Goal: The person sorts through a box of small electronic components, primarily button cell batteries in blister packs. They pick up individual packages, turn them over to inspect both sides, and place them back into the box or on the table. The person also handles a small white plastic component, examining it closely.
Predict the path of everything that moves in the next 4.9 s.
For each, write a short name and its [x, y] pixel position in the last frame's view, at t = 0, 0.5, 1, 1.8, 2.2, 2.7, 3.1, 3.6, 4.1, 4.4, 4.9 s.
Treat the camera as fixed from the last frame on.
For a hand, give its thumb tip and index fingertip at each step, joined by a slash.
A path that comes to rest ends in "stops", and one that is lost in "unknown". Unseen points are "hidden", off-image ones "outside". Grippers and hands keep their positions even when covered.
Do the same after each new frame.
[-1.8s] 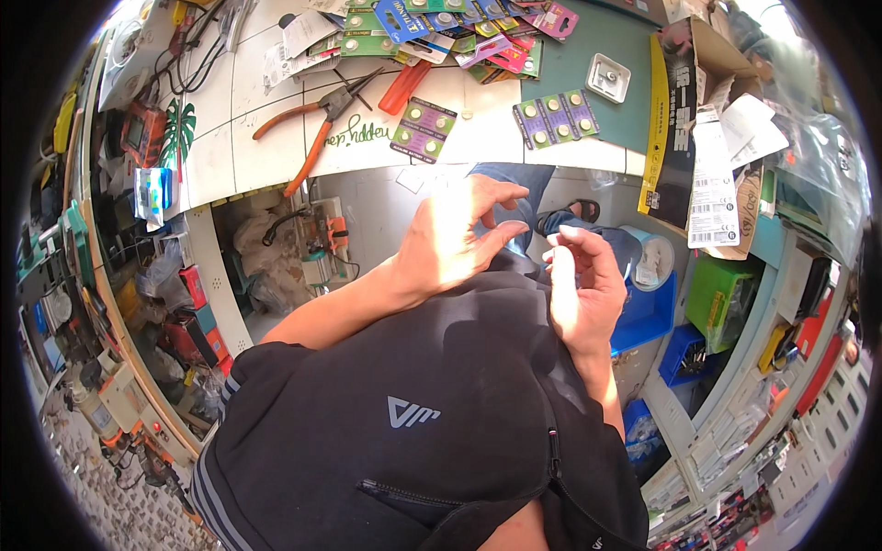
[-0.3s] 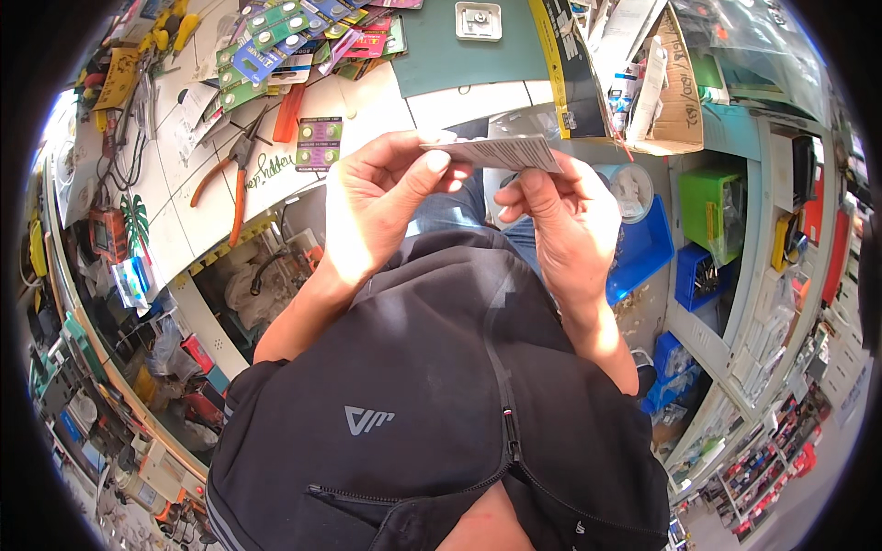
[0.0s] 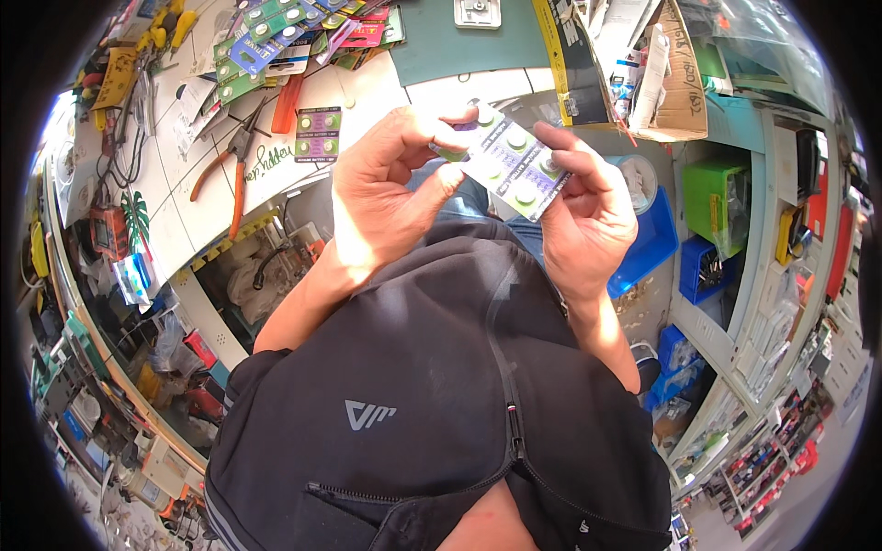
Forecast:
purple-green blister card with six button cells: [507, 161] [510, 166] [513, 171] [516, 163] [492, 84] [443, 59] stops
purple-green blister card with four button cells: [318, 134] [318, 134] [318, 134] [318, 134] [327, 134] [331, 146] [315, 162] [341, 152] [360, 154] [354, 153] [360, 140]
small metal button cell battery: [350, 102] [350, 102] [350, 102] [350, 102] [350, 102] [350, 102] [350, 99] [365, 135] [383, 146] [379, 149] [392, 151]
left hand: [462, 173]/[463, 142] [459, 175]/[456, 166] [459, 181]/[454, 176] [348, 146]/[315, 123] [355, 162]/[317, 132] [331, 172]/[320, 157] [314, 181]/[297, 168] [330, 178]/[314, 163] [356, 167]/[332, 151] [358, 173]/[337, 165] [371, 170]/[350, 165]
right hand: [531, 183]/[553, 152] [535, 194]/[571, 145] [533, 193]/[559, 155] [535, 187]/[553, 172] [516, 116]/[512, 104] [428, 121]/[403, 99] [366, 107]/[354, 89] [375, 133]/[370, 126] [387, 144]/[385, 134] [388, 164]/[383, 147] [397, 162]/[389, 142]

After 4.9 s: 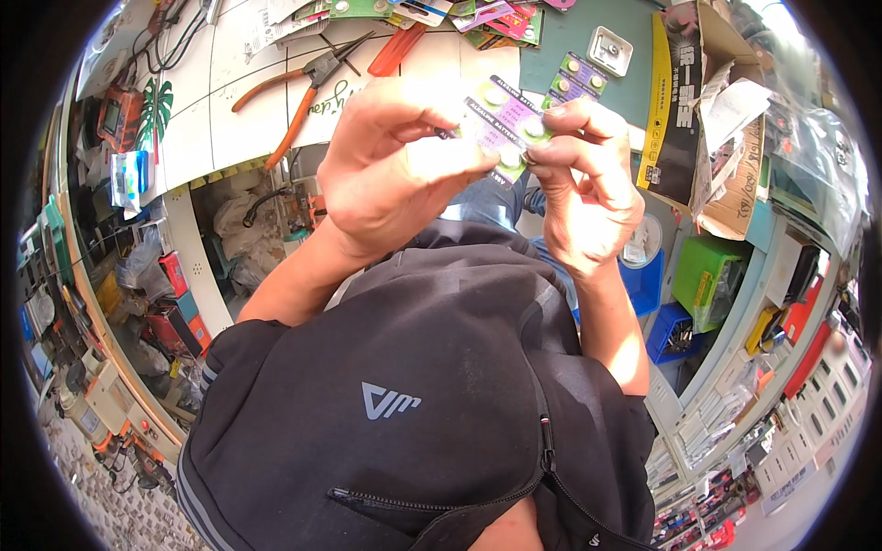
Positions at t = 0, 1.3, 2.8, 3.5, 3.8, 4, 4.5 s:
purple-green blister card with four button cells: [499, 129] [451, 112] [505, 133] [521, 151] [522, 137] [523, 166] [558, 171]
left hand: [490, 162]/[490, 151] [432, 153]/[437, 148] [486, 161]/[494, 161] [477, 142]/[479, 104] [504, 159]/[497, 135] [518, 150]/[514, 124] [546, 154]/[546, 144]
right hand: [514, 164]/[527, 146] [515, 101]/[514, 91] [517, 156]/[531, 108] [531, 167]/[549, 147] [541, 155]/[552, 120] [536, 147]/[543, 115] [571, 159]/[557, 152]

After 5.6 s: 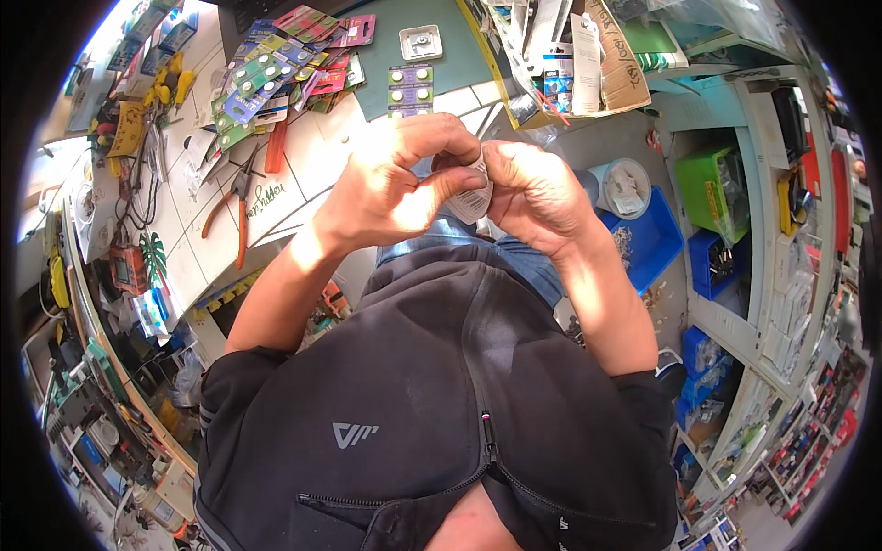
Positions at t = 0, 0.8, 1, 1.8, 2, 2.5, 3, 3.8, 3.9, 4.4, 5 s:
purple-green blister card with four button cells: [471, 186] [463, 153] [461, 161] [462, 181] [464, 187] [452, 135] [469, 128] [415, 182] [414, 185] [409, 173] [443, 144]
left hand: [475, 177]/[467, 163] [451, 153]/[446, 131] [444, 163]/[448, 143] [459, 177]/[461, 162] [456, 180]/[460, 164] [429, 129]/[429, 114] [461, 147]/[467, 121] [445, 197]/[447, 178] [444, 203]/[449, 189] [436, 201]/[432, 194] [450, 177]/[437, 129]
right hand: [496, 138]/[465, 157] [465, 157]/[470, 147] [464, 161]/[467, 151] [473, 158]/[464, 162] [471, 160]/[456, 168] [482, 124]/[453, 121] [482, 147]/[481, 131] [455, 188]/[457, 184] [455, 186]/[459, 187] [449, 169]/[432, 183] [463, 144]/[453, 146]

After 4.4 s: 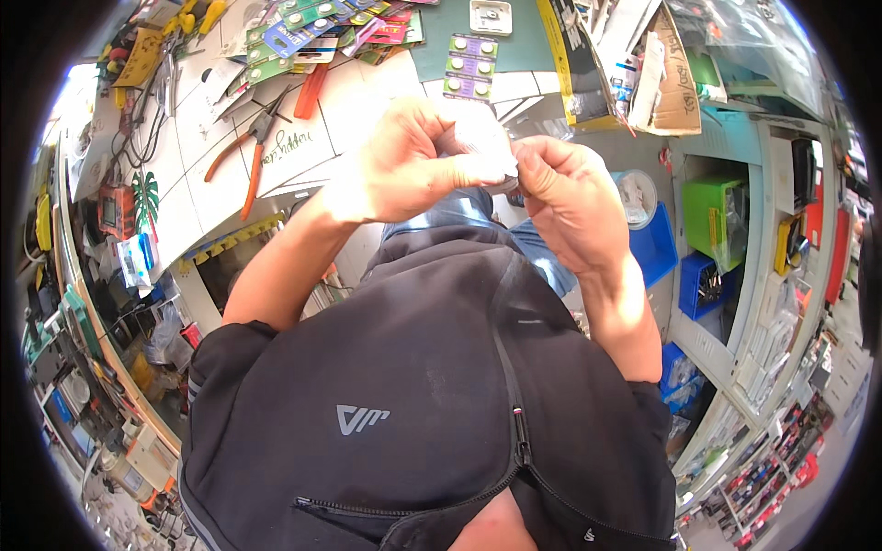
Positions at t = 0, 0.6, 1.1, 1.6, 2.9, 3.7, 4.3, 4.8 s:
purple-green blister card with four button cells: [482, 145] [520, 124] [510, 109] [349, 96] stops
small square white plastic device: [491, 17] [491, 17] [491, 17] [491, 17] [491, 17] [491, 17] [491, 19] [556, 92]
shiny silver button cell battery: hidden hidden [504, 135] [371, 118] [361, 112] [565, 109] [569, 137] [584, 100]
left hand: [500, 180]/[496, 172] [511, 158]/[512, 106] [491, 133]/[505, 128] [370, 122]/[382, 115] [346, 120]/[370, 120] [491, 39]/outside [498, 35]/outside [549, 131]/[579, 49]
right hand: [519, 149]/[493, 160] [541, 128]/[524, 127] [507, 138]/[503, 139] [379, 123]/[381, 115] [376, 142]/[367, 100] [575, 113]/[551, 107] [578, 144]/[562, 130] [575, 114]/[596, 95]

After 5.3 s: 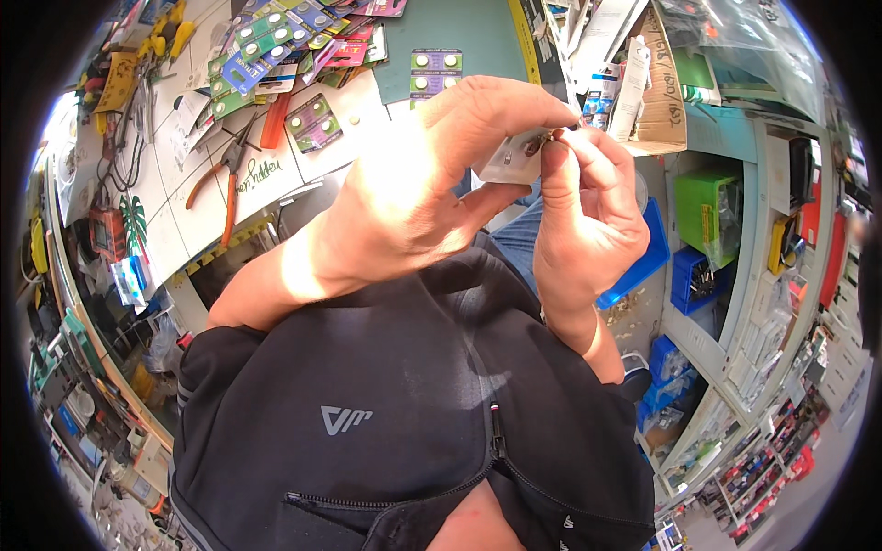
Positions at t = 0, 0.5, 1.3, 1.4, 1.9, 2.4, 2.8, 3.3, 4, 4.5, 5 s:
small square white plastic device: [518, 156] [513, 155] [508, 160] [507, 161] [505, 171] [508, 152] [507, 152] [516, 150] [503, 145] [502, 146] [515, 152]
shiny silver button cell battery: [557, 134] [549, 139] [542, 140] [538, 142] [543, 152] [548, 163] [549, 161] [534, 157] [522, 145] [526, 143] [627, 182]
left hand: [519, 193]/[561, 112] [511, 188]/[556, 109] [508, 196]/[536, 115] [507, 197]/[532, 117] [514, 197]/[545, 133] [520, 202]/[518, 100] [527, 206]/[514, 105] [516, 187]/[524, 103] [515, 178]/[519, 101] [504, 176]/[512, 106] [535, 213]/[500, 91]
right hand: [537, 153]/[560, 134] [538, 151]/[560, 132] [537, 152]/[553, 134] [536, 151]/[551, 136] [535, 159]/[555, 146] [541, 178]/[561, 157] [543, 177]/[561, 157] [532, 170]/[551, 153] [515, 163]/[533, 140] [519, 157]/[535, 137] [624, 189]/[631, 167]

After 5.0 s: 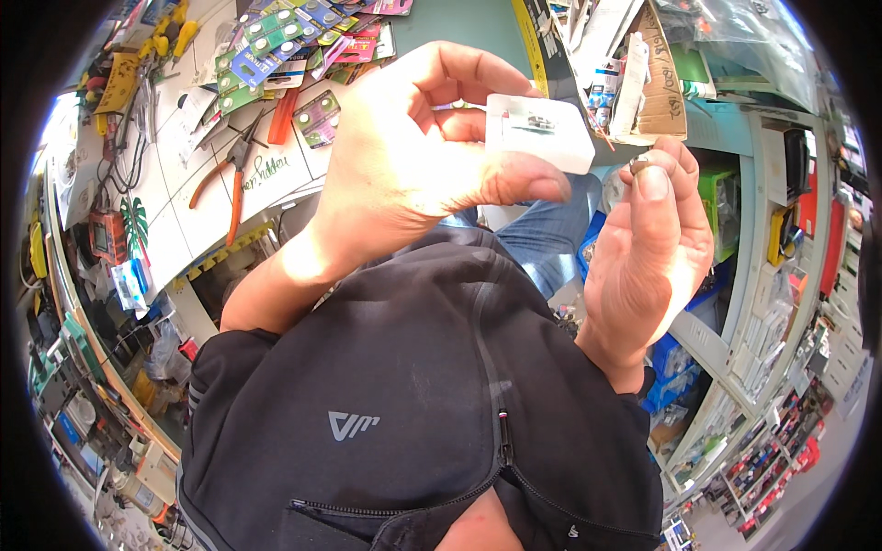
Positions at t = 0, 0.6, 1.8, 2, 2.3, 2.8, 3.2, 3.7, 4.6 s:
small square white plastic device: [537, 134] [551, 151] [677, 39] [685, 41] [675, 45] [670, 47] [665, 44] [680, 50] [659, 62]
shiny silver button cell battery: [639, 164] [651, 180] [762, 232] [758, 235] [748, 212] [750, 196] [745, 194] [744, 203] [708, 170]
left hand: [560, 189]/[516, 81] [554, 220]/[528, 76] [701, 164]/outside [694, 164]/outside [674, 164]/[671, 5] [666, 149]/[652, 12] [664, 148]/[648, 8] [698, 161]/outside [621, 129]/[641, 24]
right hand: [638, 170]/[642, 150] [636, 193]/[649, 164] [769, 266]/[742, 205] [762, 269]/[738, 209] [752, 246]/[733, 188] [748, 235]/[743, 182] [745, 227]/[740, 177] [748, 239]/[733, 188] [707, 207]/[705, 157]

